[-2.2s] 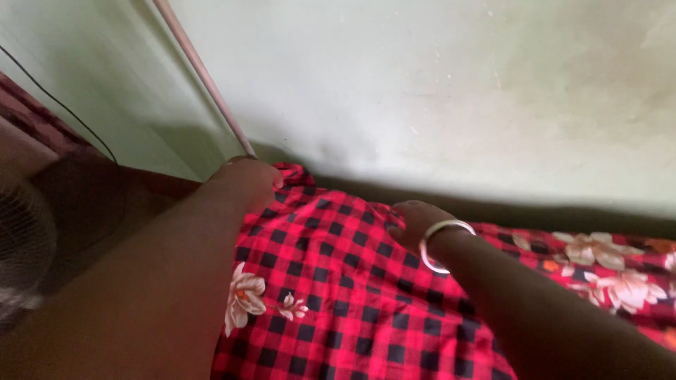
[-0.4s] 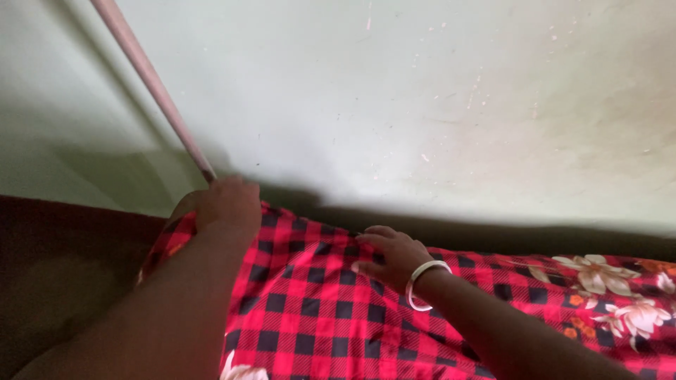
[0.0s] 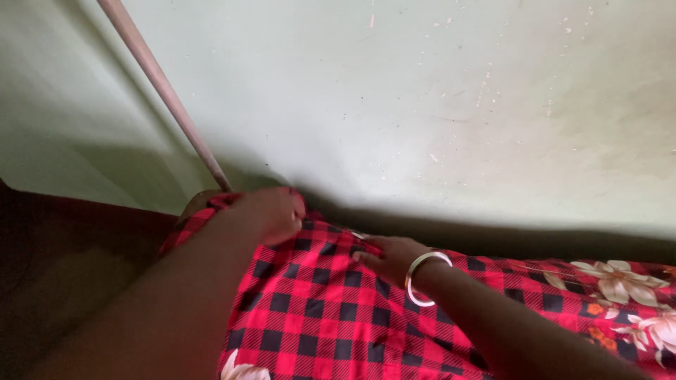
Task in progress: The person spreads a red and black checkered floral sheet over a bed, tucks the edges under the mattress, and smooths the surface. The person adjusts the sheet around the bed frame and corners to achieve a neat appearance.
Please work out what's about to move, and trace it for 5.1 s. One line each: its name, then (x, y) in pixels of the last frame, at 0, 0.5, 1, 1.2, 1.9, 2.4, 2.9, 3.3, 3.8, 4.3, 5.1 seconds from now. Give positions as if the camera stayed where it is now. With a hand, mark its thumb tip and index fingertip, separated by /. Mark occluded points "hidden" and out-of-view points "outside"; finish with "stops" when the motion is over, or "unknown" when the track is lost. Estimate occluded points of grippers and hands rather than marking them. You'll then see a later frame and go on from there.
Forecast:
red and black checkered floral sheet: (359, 311) (354, 311) (365, 316) (360, 314) (361, 313) (366, 313) (363, 317) (343, 327) (340, 331) (339, 330) (307, 329)
left hand: (293, 222)/(288, 223) (321, 233)/(301, 237) (322, 223)/(303, 234) (311, 216)/(297, 225) (253, 219)/(244, 212) (264, 224)/(262, 210) (305, 246)/(300, 235) (251, 289)/(252, 236) (203, 221)/(197, 216) (169, 202)/(149, 206) (129, 214)/(129, 218)
right hand: (351, 254)/(362, 236) (337, 261)/(371, 251) (335, 264)/(351, 271) (334, 261)/(347, 282) (306, 254)/(310, 264) (325, 248)/(337, 270) (360, 236)/(379, 239) (339, 253)/(336, 219) (362, 264)/(385, 256) (310, 264)/(314, 254) (263, 255)/(266, 233)

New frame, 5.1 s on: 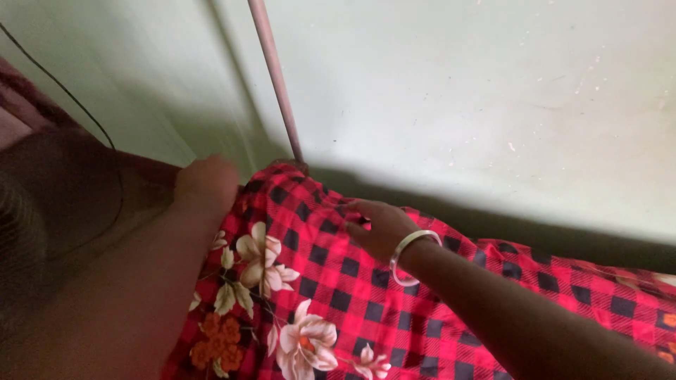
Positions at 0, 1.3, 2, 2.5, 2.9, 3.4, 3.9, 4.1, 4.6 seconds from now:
red and black checkered floral sheet: (370, 301) (356, 295) (369, 310) (353, 324) (359, 313) (363, 309) (366, 312) (368, 312) (374, 315)
left hand: (223, 181)/(220, 184) (281, 163)/(264, 184) (266, 171)/(290, 170) (243, 223)/(260, 215) (247, 212)/(258, 200) (243, 181)/(242, 182) (273, 177)/(290, 190) (274, 180)/(288, 162) (311, 188)/(292, 170)
right hand: (346, 228)/(345, 210) (307, 220)/(327, 198) (276, 241)/(263, 191) (239, 233)/(241, 180) (246, 215)/(270, 174) (252, 220)/(274, 175) (259, 217)/(270, 181) (263, 211)/(267, 178) (317, 193)/(316, 167)

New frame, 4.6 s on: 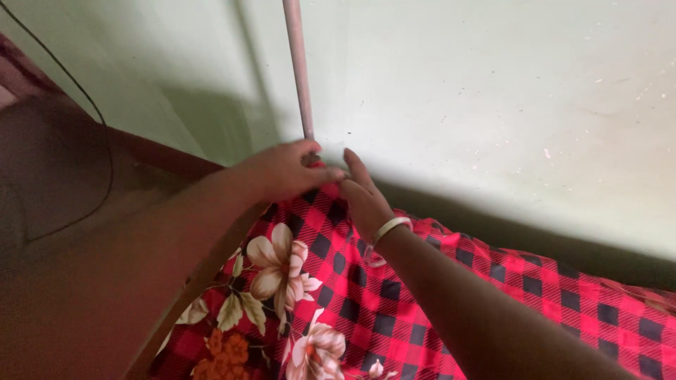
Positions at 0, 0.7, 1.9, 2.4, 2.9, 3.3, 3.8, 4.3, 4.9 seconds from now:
red and black checkered floral sheet: (391, 311) (452, 326) (576, 364) outside (575, 353) (574, 353) (585, 352) (591, 348) (581, 340)
left hand: (339, 176)/(318, 156) (411, 221)/(406, 216) (501, 232)/(499, 233) (466, 266)/(464, 256) (505, 275)/(490, 271) (494, 270)/(480, 245) (540, 278)/(501, 276) (555, 288)/(492, 269) (502, 262)/(462, 277)
right hand: (340, 183)/(341, 156) (469, 246)/(472, 231) (577, 278)/(574, 276) (641, 300)/(633, 283) (586, 247)/(581, 246) (579, 260)/(571, 256) (543, 276)/(529, 275) (541, 263)/(544, 283) (544, 257)/(549, 280)

